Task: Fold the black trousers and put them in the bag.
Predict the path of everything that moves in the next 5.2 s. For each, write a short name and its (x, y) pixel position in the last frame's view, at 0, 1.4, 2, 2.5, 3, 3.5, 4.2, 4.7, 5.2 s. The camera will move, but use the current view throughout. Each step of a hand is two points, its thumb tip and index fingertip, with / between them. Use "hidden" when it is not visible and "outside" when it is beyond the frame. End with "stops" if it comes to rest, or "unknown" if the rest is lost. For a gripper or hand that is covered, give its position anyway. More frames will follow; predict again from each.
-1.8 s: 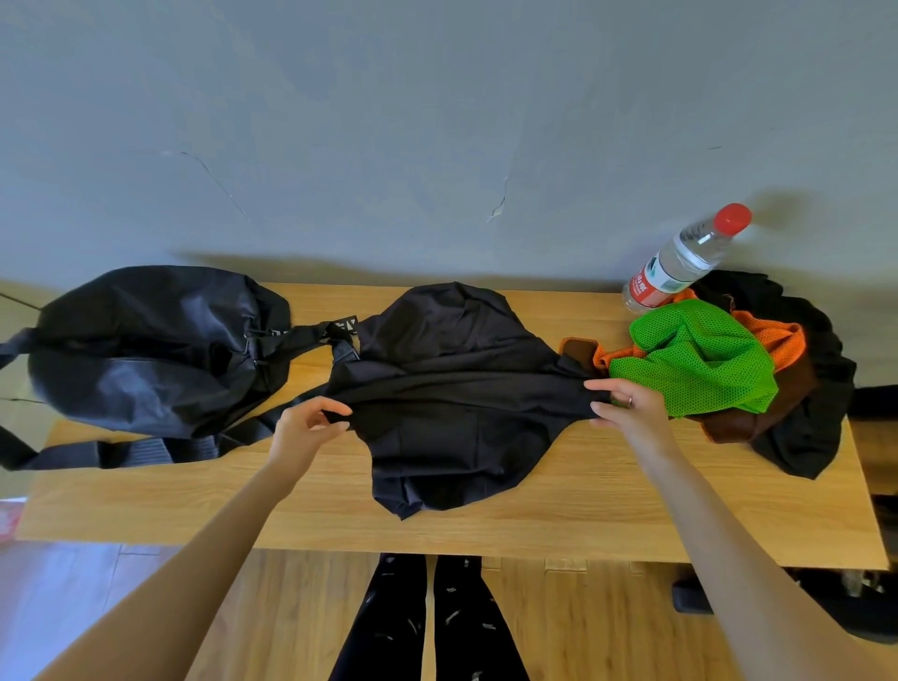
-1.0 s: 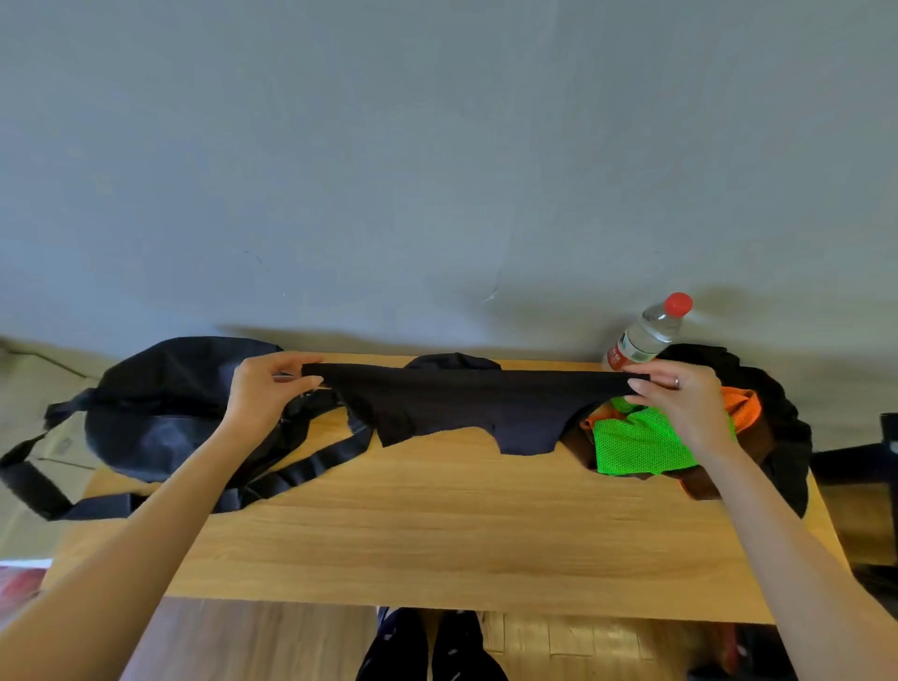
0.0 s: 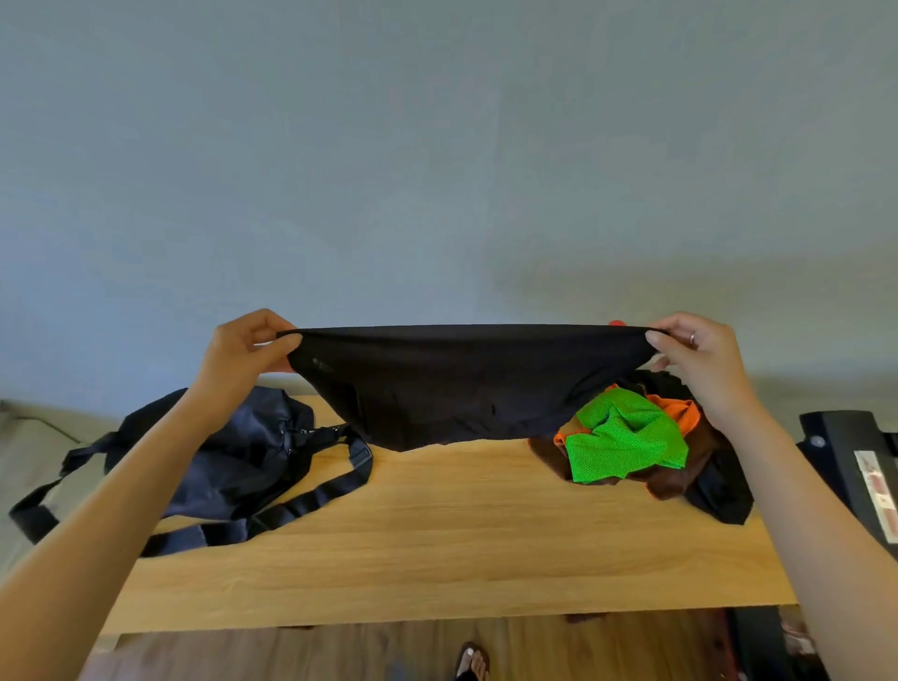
black trousers: (466, 382) (465, 464) (463, 488) (464, 497) (465, 493) (458, 512) (458, 504) (456, 504) (457, 497)
left hand: (297, 337)/(301, 338) (351, 424)/(356, 414) (342, 525)/(350, 517) (363, 512)/(374, 491) (437, 494)/(435, 443) (430, 470)/(434, 427) (429, 473)/(442, 423) (408, 399)/(394, 391) (406, 394)/(403, 391)
right hand: (650, 334)/(643, 334) (579, 406)/(573, 398) (588, 520)/(574, 508) (580, 518)/(553, 512) (509, 514)/(493, 471) (492, 535)/(490, 505) (468, 462)/(464, 442) (470, 394)/(478, 387) (473, 386)/(472, 386)

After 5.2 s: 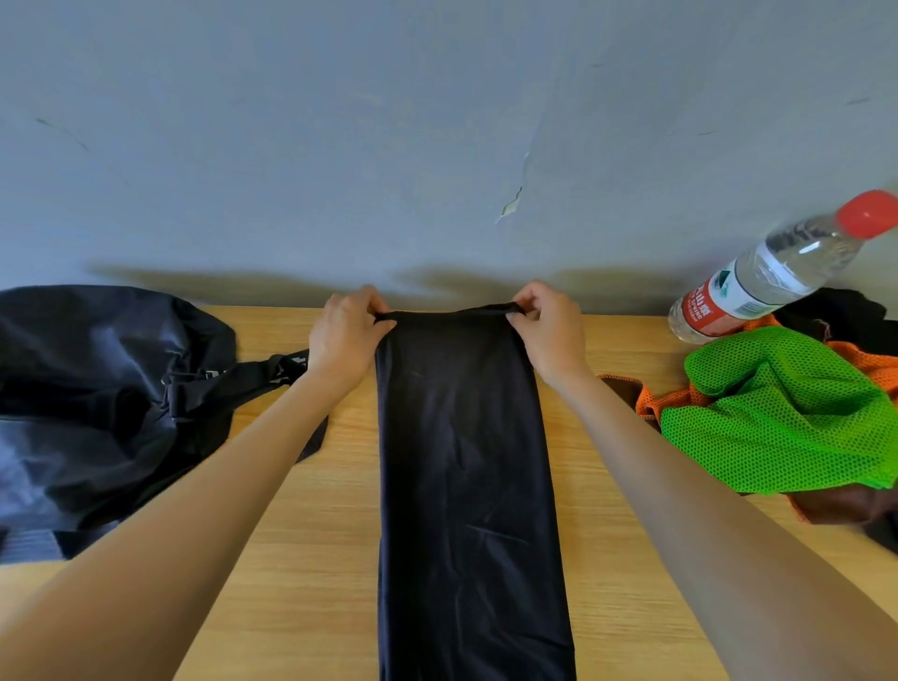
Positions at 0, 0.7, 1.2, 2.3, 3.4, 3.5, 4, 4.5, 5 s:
black trousers: (470, 491) (472, 483) (469, 476) (466, 454) (472, 465) (471, 464) (469, 447) (472, 467) (466, 484)
left hand: (389, 317)/(384, 312) (405, 311)/(375, 299) (402, 306)/(382, 295) (386, 445)/(399, 435) (409, 391)/(404, 354) (412, 383)/(408, 355) (412, 365)/(410, 353) (400, 449)/(411, 439) (388, 525)/(404, 521)
right hand: (509, 309)/(508, 307) (515, 304)/(529, 296) (509, 308)/(516, 316) (555, 438)/(548, 423) (545, 394)/(551, 362) (536, 389)/(541, 367) (546, 374)/(550, 366) (561, 445)/(561, 436) (574, 518)/(544, 523)

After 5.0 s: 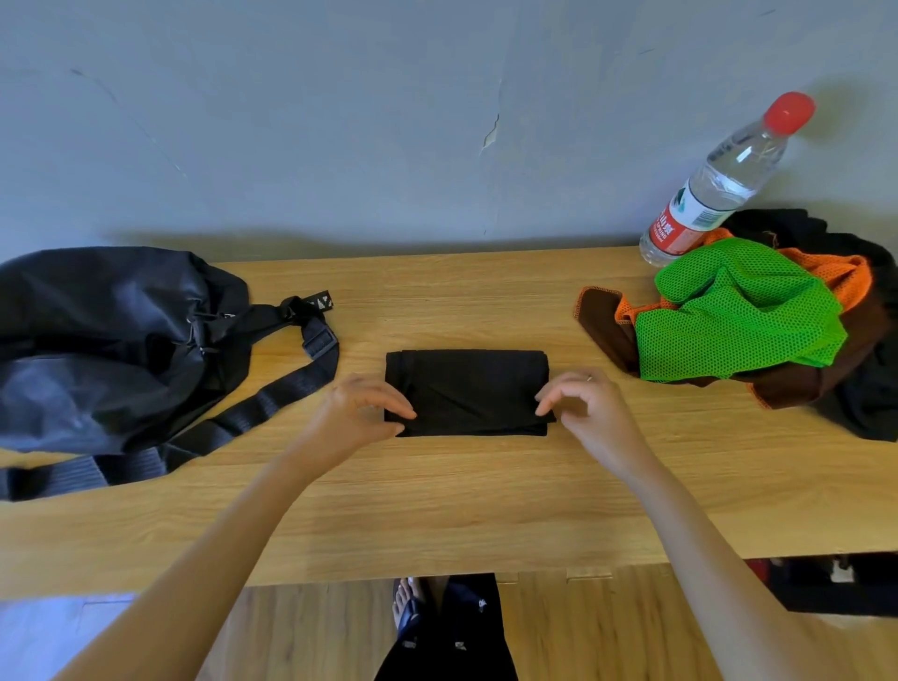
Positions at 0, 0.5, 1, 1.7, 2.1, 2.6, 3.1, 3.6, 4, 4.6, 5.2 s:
black trousers: (467, 393) (467, 393) (469, 392) (477, 384) (486, 363) (462, 319) (285, 296) outside (36, 360) (61, 359) (65, 360)
left hand: (401, 429)/(415, 419) (429, 369)/(430, 346) (386, 342)/(388, 347) (428, 374)/(423, 355) (415, 343)/(435, 341) (406, 348)/(414, 283) (218, 328)/(229, 256) outside outside outside (24, 392)/(73, 349)
right hand: (564, 413)/(537, 413) (516, 365)/(522, 343) (513, 369)/(523, 359) (529, 361)/(541, 339) (548, 349)/(538, 347) (515, 331)/(503, 287) (347, 322)/(328, 260) (59, 325)/(33, 258) (79, 370)/(71, 317) (106, 366)/(89, 314) (164, 349)/(139, 295)

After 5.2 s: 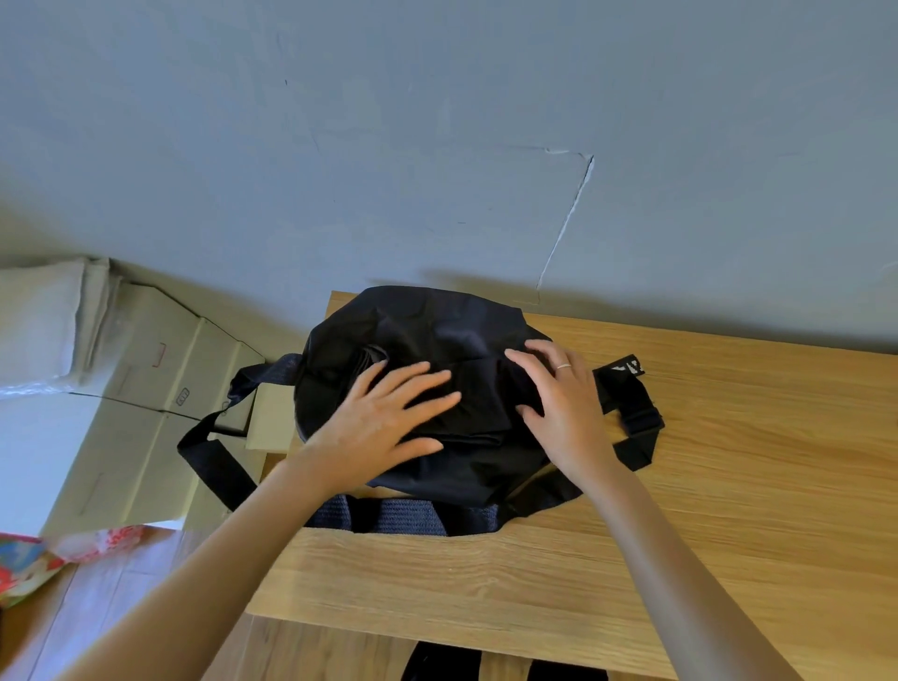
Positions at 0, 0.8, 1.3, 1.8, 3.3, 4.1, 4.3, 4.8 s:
black trousers: (432, 400) (429, 401) (424, 402) (421, 401) (384, 387) hidden hidden hidden
left hand: (439, 438)/(452, 394) (469, 465)/(482, 406) (466, 463)/(481, 405) (439, 451)/(438, 411) (326, 402)/(314, 395) (343, 424)/(357, 378) (378, 431)/(393, 379) (409, 471)/(400, 417)
right hand: (521, 405)/(512, 350) (526, 394)/(516, 358) (521, 348)/(518, 321) (506, 376)/(480, 321) (396, 416)/(375, 376) (405, 441)/(401, 409) (438, 443)/(437, 399) (469, 443)/(469, 399)

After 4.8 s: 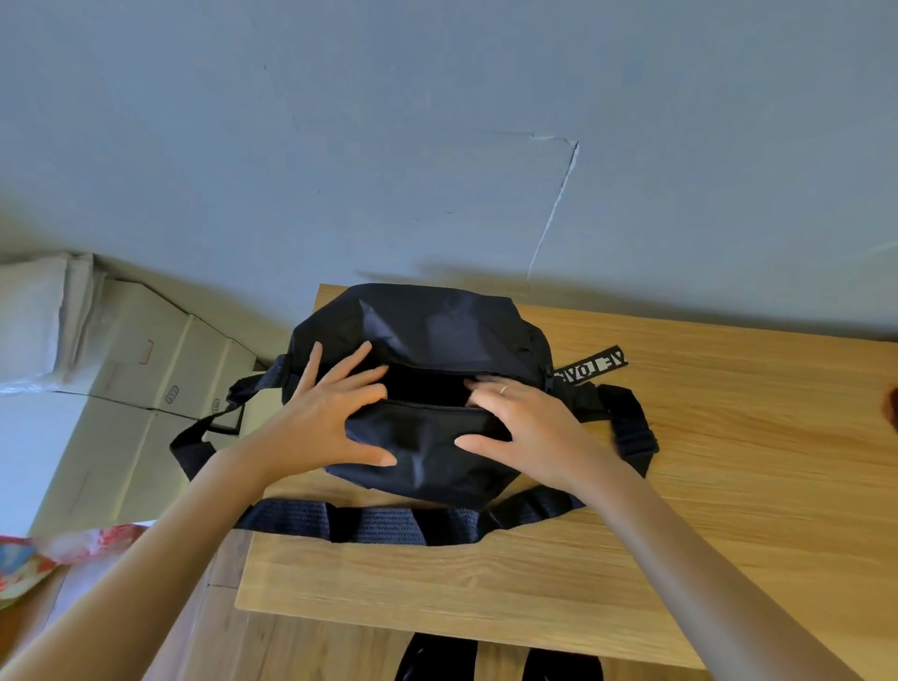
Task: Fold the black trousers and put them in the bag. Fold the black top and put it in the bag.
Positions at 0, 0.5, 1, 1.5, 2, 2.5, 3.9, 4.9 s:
black top: hidden hidden outside outside outside outside outside (838, 424)
left hand: (397, 461)/(389, 408) (511, 405)/(515, 343) (768, 430)/(787, 381) outside outside outside outside (830, 558)/(814, 540)
right hand: (457, 432)/(458, 389) (563, 418)/(559, 360) (839, 454)/(836, 401) outside outside outside unknown

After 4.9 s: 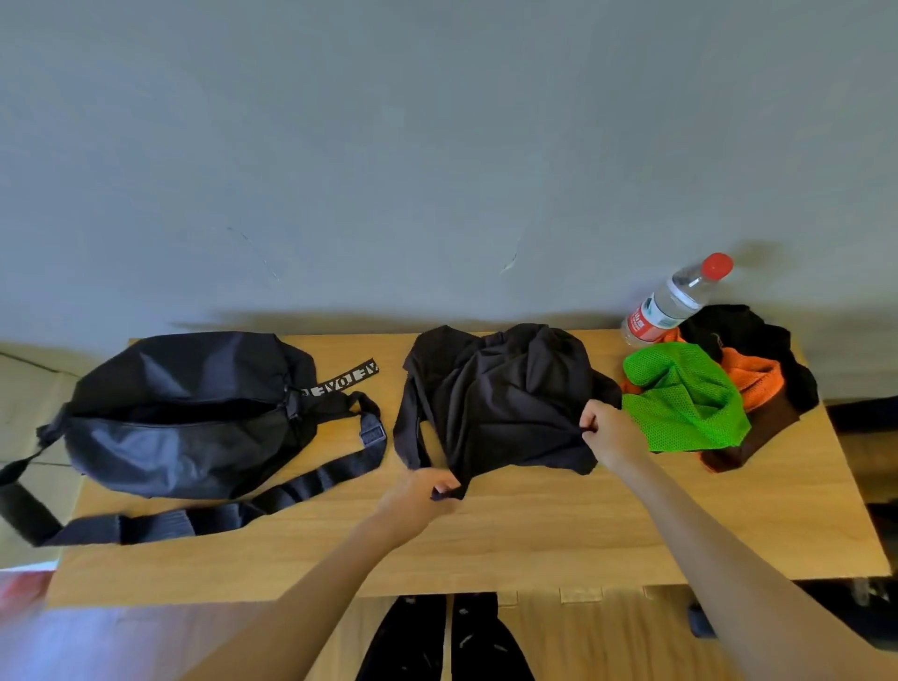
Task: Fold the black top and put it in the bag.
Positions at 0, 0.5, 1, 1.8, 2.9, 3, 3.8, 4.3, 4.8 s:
black top: (505, 400) (509, 401) (522, 413) (487, 415) (472, 412) (469, 414) (453, 407) (452, 411) (442, 409)
left hand: (458, 498)/(461, 488) (412, 415)/(412, 385) (448, 482)/(461, 455) (392, 491)/(397, 452) (389, 390)/(396, 386) (382, 391)/(395, 383) (335, 398)/(343, 388) (361, 398)/(355, 381) (353, 398)/(364, 389)
right hand: (591, 433)/(584, 427) (475, 447)/(445, 416) (531, 438)/(513, 439) (518, 398)/(491, 372) (570, 414)/(575, 405) (538, 415)/(552, 415) (559, 365)/(560, 352) (513, 411)/(521, 414) (463, 448)/(450, 432)

